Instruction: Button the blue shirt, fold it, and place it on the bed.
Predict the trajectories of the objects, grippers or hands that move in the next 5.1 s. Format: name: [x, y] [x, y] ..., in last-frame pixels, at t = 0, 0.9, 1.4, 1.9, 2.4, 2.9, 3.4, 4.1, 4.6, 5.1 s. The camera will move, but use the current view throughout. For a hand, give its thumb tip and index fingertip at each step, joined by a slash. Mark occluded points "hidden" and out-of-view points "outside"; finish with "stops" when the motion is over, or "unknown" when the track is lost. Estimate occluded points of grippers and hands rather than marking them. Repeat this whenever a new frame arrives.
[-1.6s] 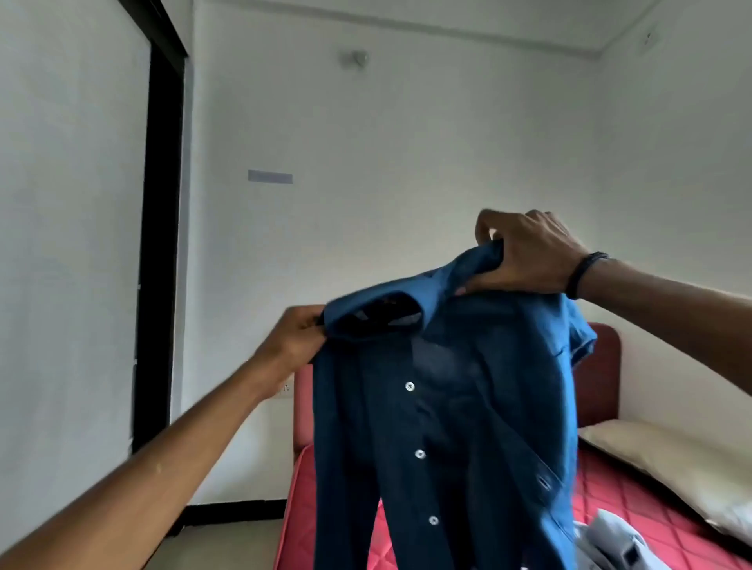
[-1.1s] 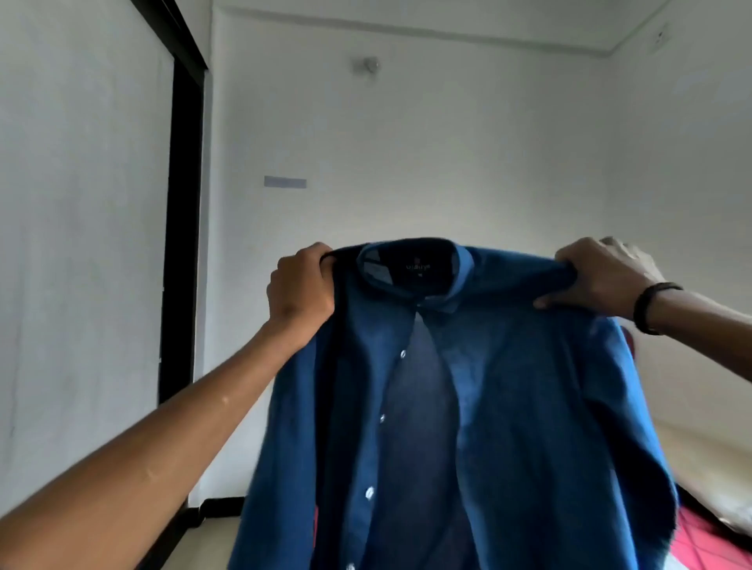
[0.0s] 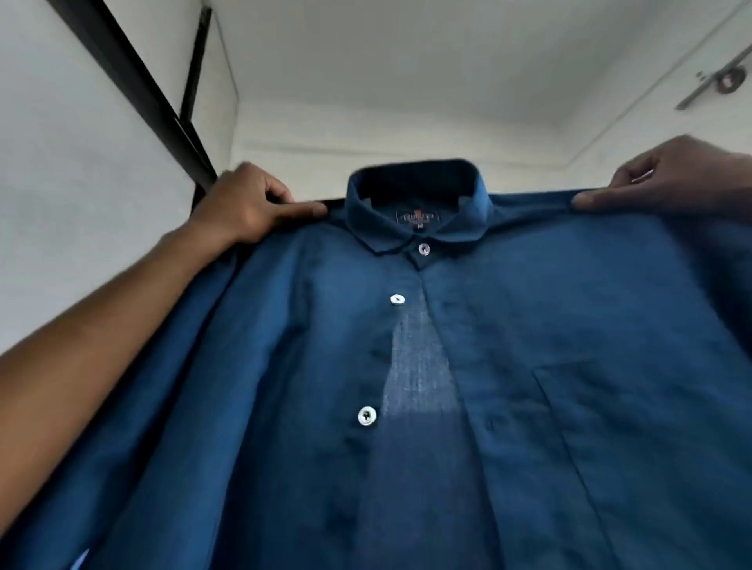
blue button-up shirt: [435, 411] outside outside outside outside outside outside outside outside outside
left hand: [330, 206]/[292, 228] outside outside outside outside outside outside outside outside outside
right hand: [571, 208]/[609, 222] outside outside outside outside outside outside outside outside outside

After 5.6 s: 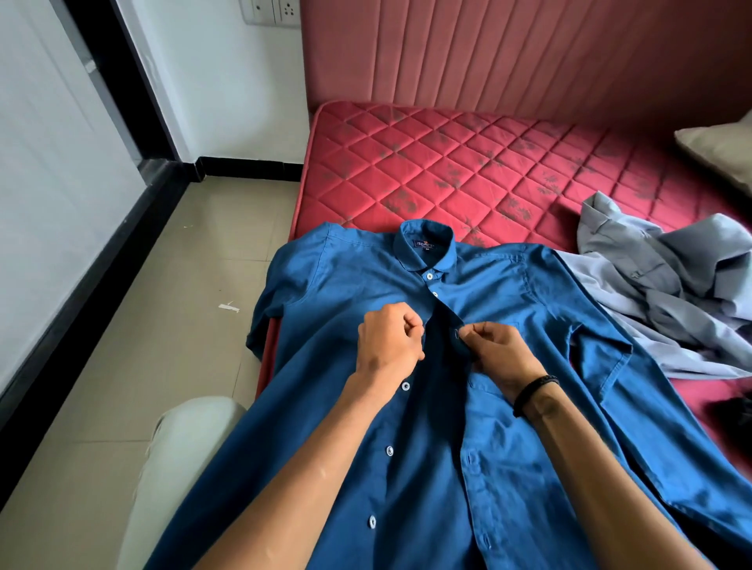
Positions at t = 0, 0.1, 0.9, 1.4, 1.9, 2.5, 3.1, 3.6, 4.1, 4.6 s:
blue button-up shirt: [437, 388] [436, 391] [432, 399] [435, 397] [433, 397] [440, 395] [428, 424] [427, 448] [433, 446] [438, 453]
left hand: [409, 329]/[416, 336] [414, 333]/[420, 339] [425, 346]/[427, 345] [436, 329]/[430, 347] [427, 336]/[427, 333] [434, 341]/[431, 326] [403, 396]/[408, 388] [429, 401]/[433, 399] [421, 404]/[428, 402] [420, 403]/[427, 403]
right hand: [460, 333]/[457, 340] [454, 341]/[453, 342] [434, 345]/[435, 351] [437, 339]/[435, 347] [424, 350]/[433, 351] [440, 341]/[440, 344] [458, 397]/[462, 405] [438, 397]/[438, 403] [436, 408]/[440, 412] [431, 411]/[437, 412]

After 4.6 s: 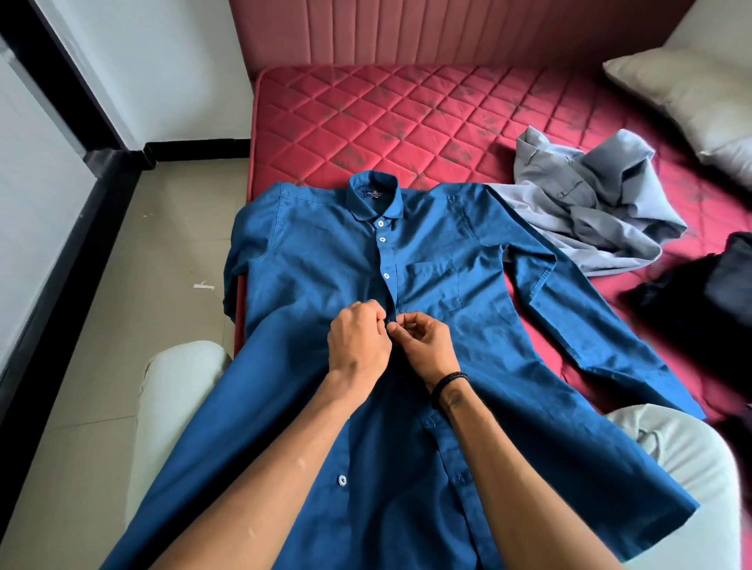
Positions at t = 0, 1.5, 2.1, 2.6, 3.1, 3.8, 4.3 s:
left hand: [377, 320]/[384, 319] [379, 321]/[371, 309] [378, 320]/[374, 310] [372, 370]/[368, 371] [384, 367]/[385, 370] [391, 367]/[392, 367] [384, 363]/[387, 363]
right hand: [390, 328]/[394, 327] [388, 329]/[388, 329] [397, 318]/[395, 325] [406, 374]/[410, 371] [410, 356]/[414, 363] [402, 366]/[404, 366] [403, 361]/[394, 370]

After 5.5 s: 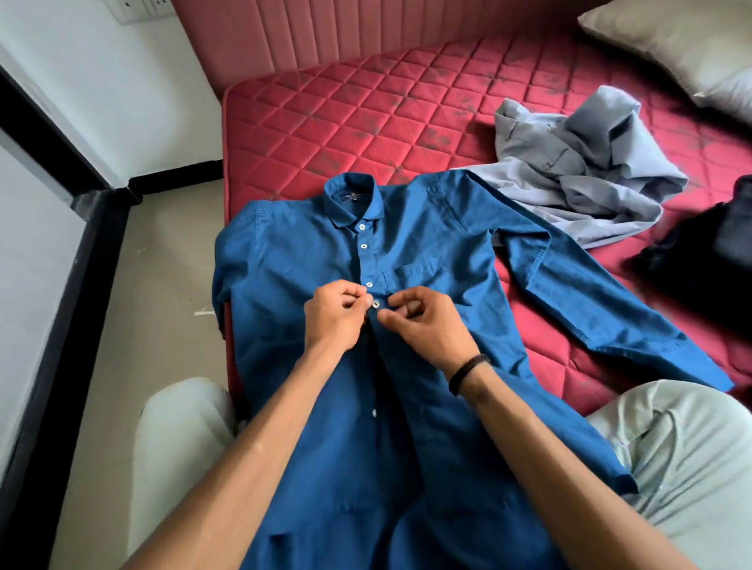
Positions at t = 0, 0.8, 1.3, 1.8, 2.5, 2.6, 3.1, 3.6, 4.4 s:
blue button-up shirt: [376, 335] [393, 346] [391, 341] stops
left hand: [371, 301]/[370, 299] [378, 360]/[377, 361] [385, 361]/[388, 355] [388, 362]/[389, 357] [380, 359]/[383, 356] [381, 361]/[385, 357] [386, 350]/[378, 346] [369, 335]/[379, 351] [384, 354]/[385, 354]
right hand: [380, 319]/[392, 313] [409, 364]/[413, 368] [393, 365]/[401, 365] [396, 362]/[397, 366] [394, 357]/[388, 363] [394, 357]/[389, 363] [381, 366]/[390, 368] [367, 378]/[388, 361] [392, 364]/[391, 362]

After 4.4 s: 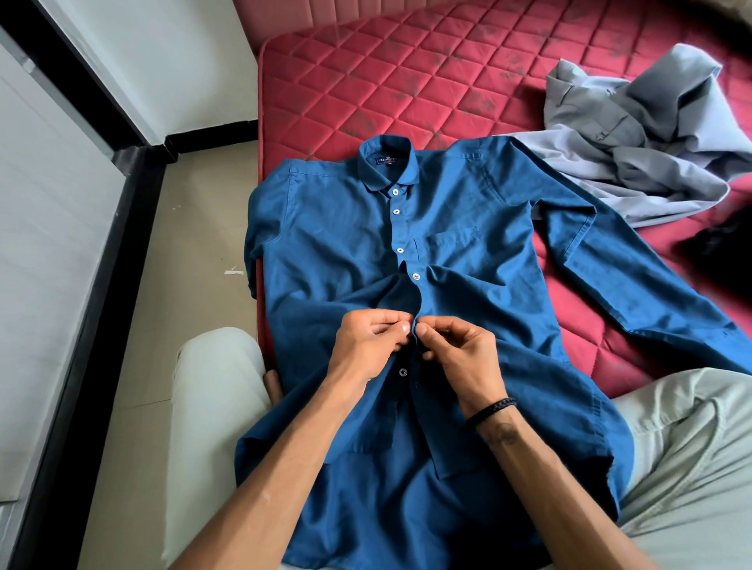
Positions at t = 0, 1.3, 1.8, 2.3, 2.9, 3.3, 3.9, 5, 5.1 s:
blue button-up shirt: [418, 303] [416, 316] [419, 320] [421, 322] [423, 322] [418, 321] [420, 321] [410, 315] [410, 321]
left hand: [411, 318]/[413, 319] [407, 352]/[397, 358] [412, 376]/[407, 372] [418, 379]/[417, 376] [419, 376]/[417, 371] [414, 372]/[412, 370] [425, 361]/[421, 367] [418, 370]/[417, 361] [428, 378]/[419, 375]
right hand: [419, 329]/[418, 327] [405, 390]/[428, 379] [431, 375]/[451, 383] [426, 373]/[438, 383] [424, 379]/[428, 387] [425, 376]/[420, 379] [416, 375]/[425, 380] [426, 371]/[422, 379] [429, 379]/[424, 388]

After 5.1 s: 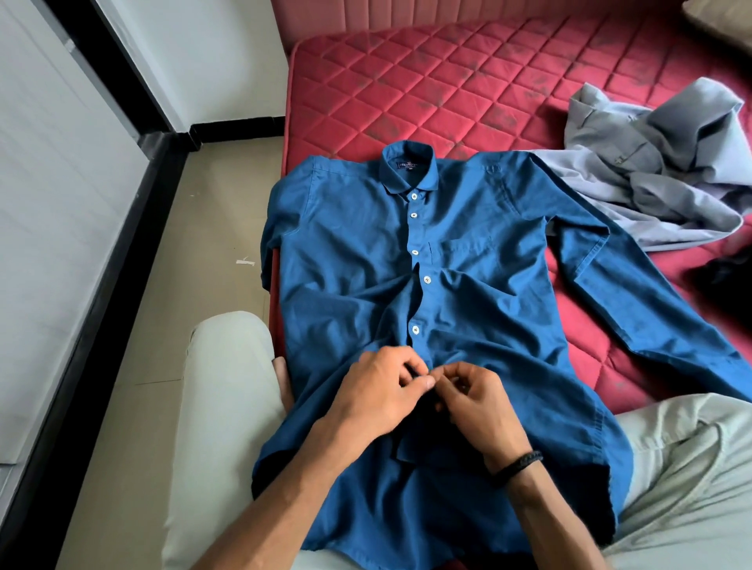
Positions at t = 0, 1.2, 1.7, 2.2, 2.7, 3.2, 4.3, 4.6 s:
blue button-up shirt: [421, 320] [421, 271] [425, 205] outside hidden hidden outside outside
left hand: [434, 376]/[425, 373] [337, 176]/[335, 153] [309, 87]/[304, 88] unknown
right hand: [434, 379]/[429, 387] [495, 152]/[497, 148] [581, 22]/[577, 31] unknown

